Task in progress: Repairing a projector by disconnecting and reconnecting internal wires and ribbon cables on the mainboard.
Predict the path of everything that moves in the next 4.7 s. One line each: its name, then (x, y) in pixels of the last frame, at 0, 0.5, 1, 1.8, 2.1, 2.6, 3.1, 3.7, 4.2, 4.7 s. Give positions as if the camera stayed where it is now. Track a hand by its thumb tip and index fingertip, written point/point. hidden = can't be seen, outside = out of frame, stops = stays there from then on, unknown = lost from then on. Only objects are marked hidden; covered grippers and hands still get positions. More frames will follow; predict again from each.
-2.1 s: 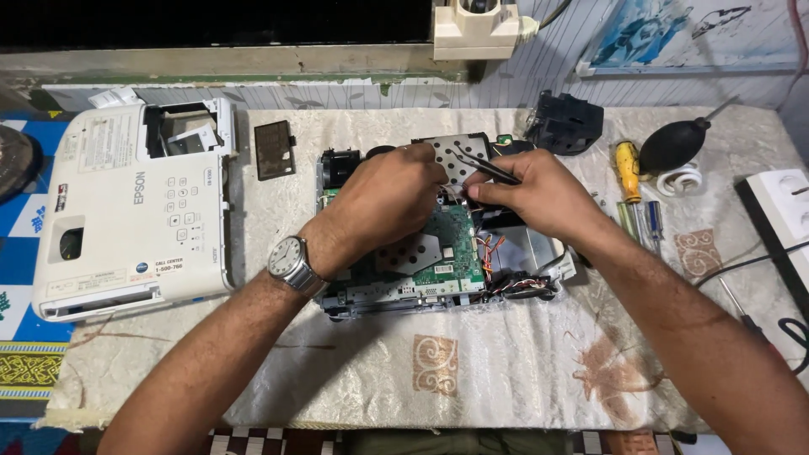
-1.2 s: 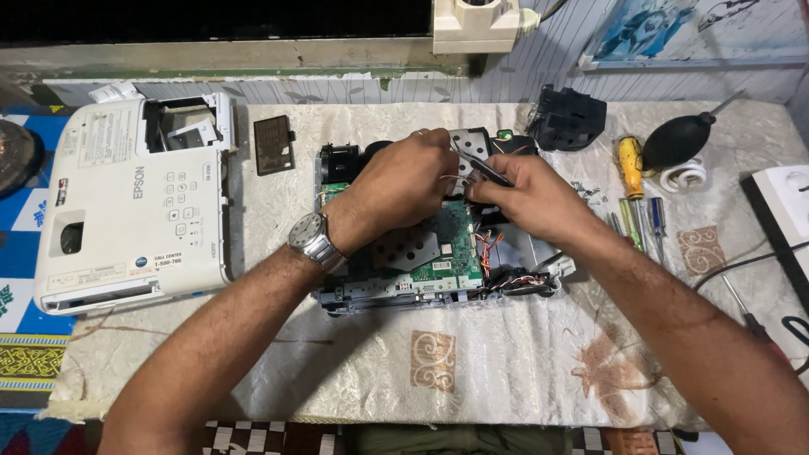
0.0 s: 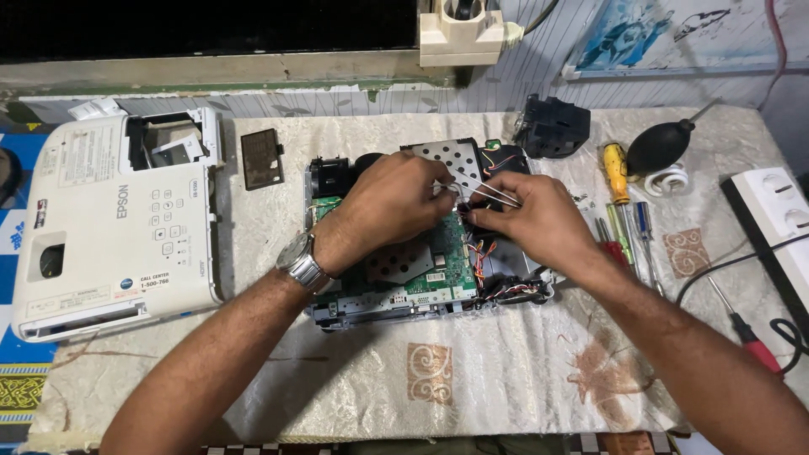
black curved tweezers: (493, 193) (488, 202) (488, 207) (489, 201) (488, 201) (484, 202) (484, 209) (489, 208) (489, 204) (496, 205)
left hand: (447, 201)/(444, 196) (444, 203)/(439, 196) (430, 205)/(438, 194) (433, 203)/(431, 203) (435, 199)/(431, 201) (445, 201)/(435, 199) (438, 207)/(439, 207) stops
right hand: (469, 221)/(472, 202) (460, 224)/(458, 218) (479, 227)/(470, 223) (479, 220)/(473, 227) (472, 227)/(468, 223) (472, 216)/(474, 218) (469, 217)/(472, 219) (475, 220)/(466, 216) (475, 227)/(463, 225) (488, 227)/(477, 237)

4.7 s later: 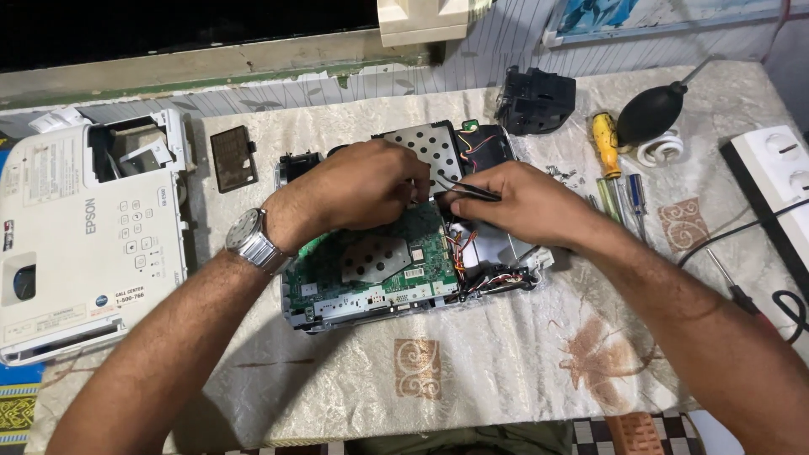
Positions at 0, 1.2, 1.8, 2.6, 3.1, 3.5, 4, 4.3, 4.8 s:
black curved tweezers: (471, 191) (461, 202) (466, 199) (464, 207) (536, 172) (540, 167) (547, 136) (404, 197) (337, 182)
black and white wire bundle with white connector: (427, 197) hidden hidden (394, 190) stops
left hand: (412, 196)/(417, 198) (404, 200)/(412, 206) (401, 203)/(402, 200) (351, 207)/(351, 200) (283, 196)/(284, 184) (317, 210)/(308, 174) (290, 234)/(300, 188) (310, 242)/(314, 204) (307, 245)/(305, 197)
right hand: (464, 216)/(454, 227) (477, 225)/(466, 217) (467, 221)/(466, 225) (470, 226)/(451, 218) (514, 187)/(514, 162) (534, 176)/(543, 158) (537, 145)/(562, 130) (413, 211)/(408, 195) (342, 175)/(334, 174)

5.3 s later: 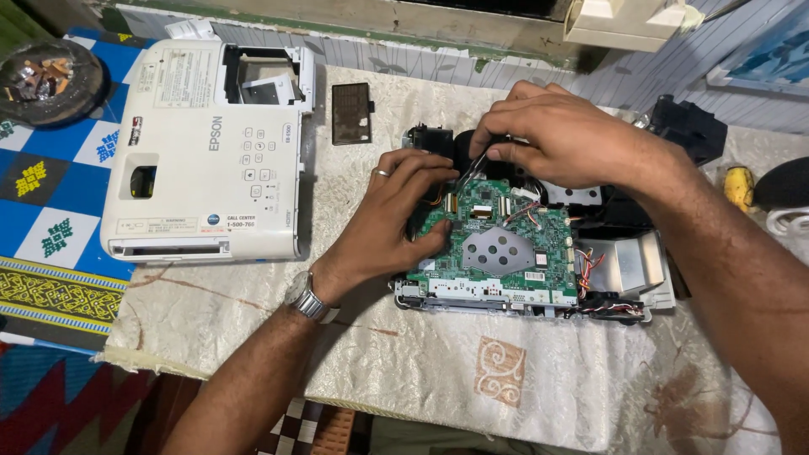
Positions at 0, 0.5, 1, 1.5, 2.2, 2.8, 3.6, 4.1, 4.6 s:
right hand: (488, 160)/(475, 154) (482, 157)/(474, 155) (479, 156)/(480, 162) (476, 157)/(471, 163) (474, 156)/(470, 163) (474, 161)/(475, 169) (471, 156)/(476, 166) (481, 151)/(483, 157) (478, 154)/(481, 159)

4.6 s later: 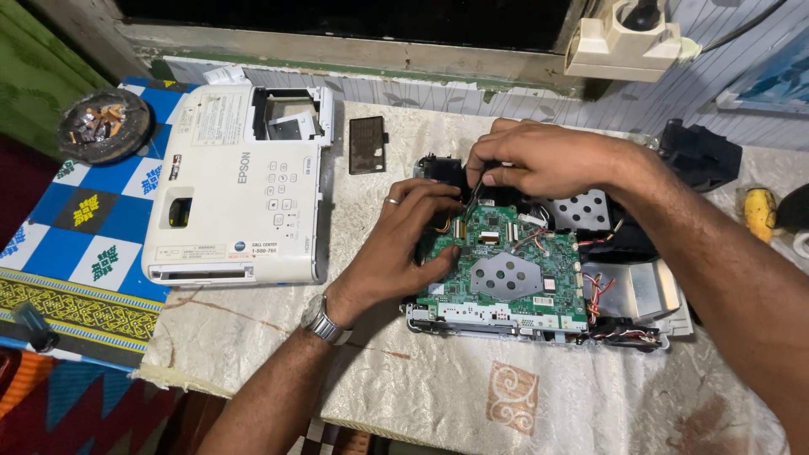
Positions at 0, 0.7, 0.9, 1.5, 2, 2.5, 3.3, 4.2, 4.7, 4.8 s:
black curved tweezers: (477, 191) (474, 190) (481, 184) (481, 141) (444, 151) (431, 152) (438, 161) (457, 152) (463, 156) (463, 157)
left hand: (455, 251)/(460, 209) (455, 251)/(460, 209) (456, 251)/(461, 207) (452, 260)/(455, 197) (445, 272)/(429, 205) (443, 268)/(432, 194) (446, 266)/(433, 199) (445, 265)/(454, 222) (450, 272)/(464, 235) (451, 273)/(463, 236)
right hand: (484, 182)/(487, 186) (480, 179)/(483, 186) (491, 178)/(494, 183) (467, 152)/(480, 173) (435, 150)/(458, 183) (413, 157)/(442, 188) (421, 160)/(441, 188) (447, 146)/(454, 177) (450, 148)/(458, 179) (454, 151)/(464, 180)

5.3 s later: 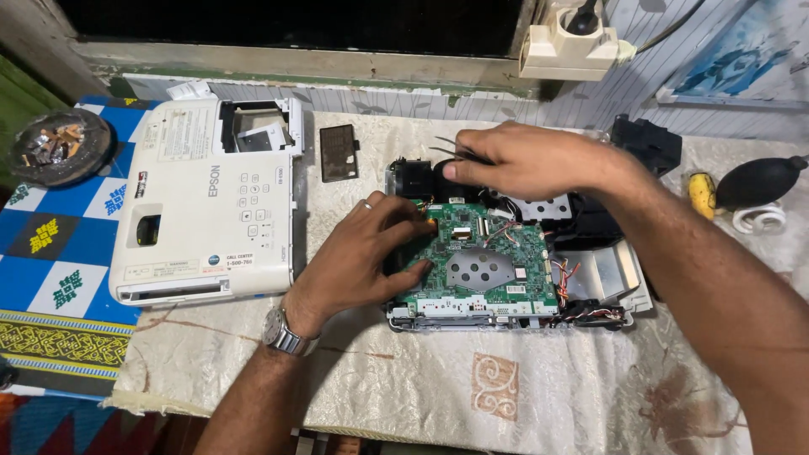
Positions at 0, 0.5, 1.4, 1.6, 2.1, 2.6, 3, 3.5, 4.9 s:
black curved tweezers: (465, 153) (527, 187) (517, 189) (505, 188) (495, 187) (493, 186) (490, 182) stops
left hand: (427, 267)/(432, 233) (457, 246)/(455, 221) (471, 218)/(475, 206) (466, 215)/(476, 205) (464, 219)/(469, 208) stops
right hand: (447, 162)/(463, 177) (526, 200)/(525, 192) (527, 196)/(512, 185) (514, 191)/(501, 183) (498, 199)/(484, 194) (501, 201)/(491, 195) (501, 199)/(488, 193) (503, 196)/(490, 191) (500, 197)/(485, 196)

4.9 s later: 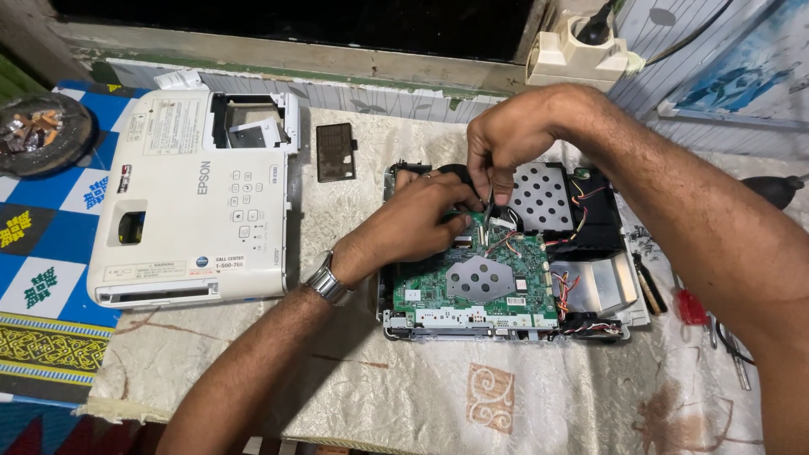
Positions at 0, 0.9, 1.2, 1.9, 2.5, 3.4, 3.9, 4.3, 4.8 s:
black curved tweezers: (489, 193) (491, 189) (493, 189) (494, 190) (492, 195) (491, 196) (500, 156) (553, 143) (567, 143)
right hand: (503, 205)/(487, 203) (503, 203)/(487, 203) (506, 202)/(488, 201) (509, 204)/(487, 203) (501, 205)/(483, 205) (498, 200)/(487, 204) (511, 160)/(494, 159) (542, 159)/(549, 192) (559, 132)/(541, 169)

